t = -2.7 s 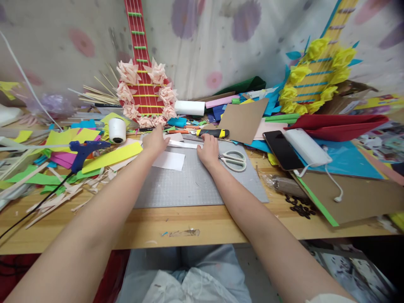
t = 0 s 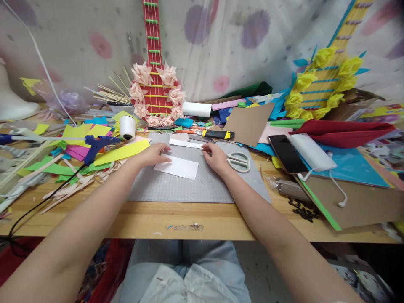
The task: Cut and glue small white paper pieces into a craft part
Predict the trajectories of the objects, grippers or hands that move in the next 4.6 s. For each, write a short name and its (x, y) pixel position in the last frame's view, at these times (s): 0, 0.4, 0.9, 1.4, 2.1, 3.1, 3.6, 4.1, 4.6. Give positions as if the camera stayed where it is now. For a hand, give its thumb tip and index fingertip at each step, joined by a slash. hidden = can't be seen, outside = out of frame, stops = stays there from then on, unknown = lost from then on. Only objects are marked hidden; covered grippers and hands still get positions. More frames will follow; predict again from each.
narrow white paper strip: (186, 144) (190, 144) (193, 145) (193, 144) (190, 144) (181, 159) (179, 159) (179, 159) (189, 145)
left hand: (170, 159)/(170, 151) (171, 147)/(176, 140) (178, 143)/(182, 138) (176, 141)/(181, 133) (179, 144)/(183, 133) (171, 158)/(173, 154) (168, 155)/(168, 150) (167, 156)/(167, 149) (176, 142)/(174, 140)
right hand: (205, 152)/(201, 147) (210, 151)/(207, 145) (209, 153)/(207, 146) (209, 145)/(208, 139) (200, 144)/(200, 135) (197, 160)/(199, 151) (198, 162)/(196, 153) (198, 160)/(196, 154) (207, 144)/(205, 139)

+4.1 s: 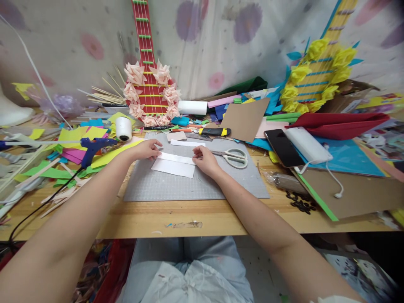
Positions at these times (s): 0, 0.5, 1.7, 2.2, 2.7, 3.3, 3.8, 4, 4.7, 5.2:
narrow white paper strip: (177, 158) (186, 144) (195, 143) (197, 142) (197, 142) (194, 137) (174, 152) (177, 150) (178, 160) (177, 159)
left hand: (164, 156)/(164, 149) (173, 142)/(171, 139) (186, 149)/(190, 140) (189, 148)/(190, 140) (191, 145)/(191, 140) (183, 134)/(189, 129) (173, 145)/(179, 131) (174, 150)/(183, 143) (167, 158)/(168, 153) (163, 156)/(163, 152)
right hand: (195, 159)/(193, 152) (204, 142)/(202, 137) (210, 142)/(205, 140) (210, 138)/(204, 136) (208, 136)/(203, 134) (199, 127)/(192, 128) (182, 154)/(181, 148) (182, 152)/(180, 145) (192, 162)/(191, 157) (195, 162)/(192, 157)

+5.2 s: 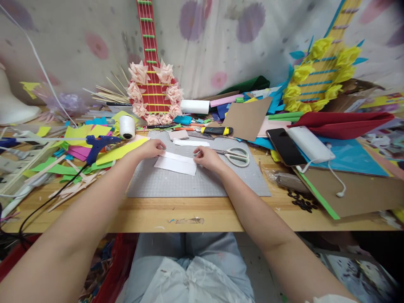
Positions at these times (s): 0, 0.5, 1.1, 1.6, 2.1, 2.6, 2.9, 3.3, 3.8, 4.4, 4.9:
left hand: (165, 154)/(166, 150) (163, 154)/(164, 148) (164, 154)/(163, 146) (163, 155)/(164, 145) (176, 158)/(179, 153) (176, 159)/(177, 156) (174, 154)/(175, 151) (177, 158)/(176, 152) (179, 157)/(175, 161) (172, 156)/(169, 155) (162, 162)/(158, 160)
right hand: (197, 160)/(194, 155) (197, 160)/(195, 155) (198, 160)/(195, 155) (198, 160)/(195, 155) (198, 161)/(195, 154) (197, 161)/(195, 154) (193, 157)/(193, 146) (192, 152)/(194, 149) (193, 153)/(195, 150) stops

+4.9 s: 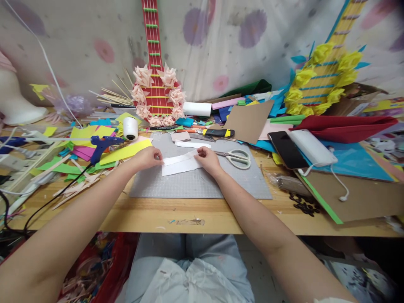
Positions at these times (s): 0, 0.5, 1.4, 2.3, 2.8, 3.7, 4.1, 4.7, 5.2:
white paper rectangle: (181, 165) (180, 165) (180, 165) (180, 164) (180, 164) (184, 156) (186, 154) (179, 145) (172, 146)
narrow white paper strip: (179, 158) (179, 158) (179, 158) (184, 155) (186, 155) (186, 145) hidden hidden hidden
left hand: (164, 163)/(160, 161) (163, 164)/(159, 163) (162, 162)/(159, 161) (185, 150)/(185, 148) (184, 156)/(185, 154) (188, 151)/(186, 152) (189, 158)/(189, 154) (178, 148)/(180, 148) (168, 145)/(168, 141)
right hand: (196, 156)/(196, 153) (196, 157)/(195, 154) (196, 157)/(195, 154) (195, 155)/(196, 153) (196, 155)/(196, 152) (194, 140)/(195, 136) (191, 133)/(188, 129) (180, 128)/(178, 120) (183, 153)/(185, 149)

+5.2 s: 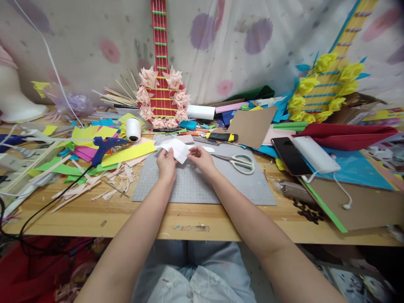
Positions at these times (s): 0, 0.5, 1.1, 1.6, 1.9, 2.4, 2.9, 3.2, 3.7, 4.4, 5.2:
white paper rectangle: (176, 149) (176, 150) (176, 150) (174, 148) (174, 148) (172, 150) (172, 151) (170, 153) stops
left hand: (172, 148)/(172, 144) (172, 149)/(172, 144) (171, 149)/(170, 144) (170, 149)/(170, 144) (169, 149)/(169, 145) (160, 150)/(160, 146) (157, 150)/(156, 147) (161, 149)/(157, 146) (161, 153)/(157, 148) (153, 151)/(154, 145) (154, 152)/(153, 146)
right hand: (188, 156)/(189, 152) (183, 159)/(185, 154) (183, 156)/(192, 150) (182, 157)/(190, 151) (183, 158)/(190, 151) (187, 160)/(193, 152) (187, 161)/(192, 153) (186, 162)/(190, 153) (187, 161)/(189, 153) (186, 162)/(189, 160) (185, 165)/(187, 164)

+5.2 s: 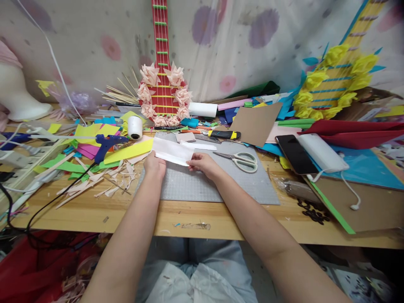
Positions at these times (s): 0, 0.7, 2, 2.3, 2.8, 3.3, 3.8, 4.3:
white paper rectangle: (173, 151) (172, 152) (172, 147) (170, 146) (170, 145) stops
scissors with pale handles: (241, 161) (241, 161) (241, 161) (237, 159) (237, 158) (223, 157) (202, 155) (202, 155)
left hand: (155, 149)/(154, 143) (158, 149)/(157, 144) (172, 151)/(165, 142) (170, 149)/(164, 141) (169, 148)/(163, 141) (166, 147)/(159, 138) (169, 147)/(164, 140) (168, 147)/(162, 139)
right hand: (186, 162)/(188, 161) (186, 162)/(189, 160) (193, 157)/(195, 155) (232, 157)/(230, 152) (244, 165)/(242, 160) unknown

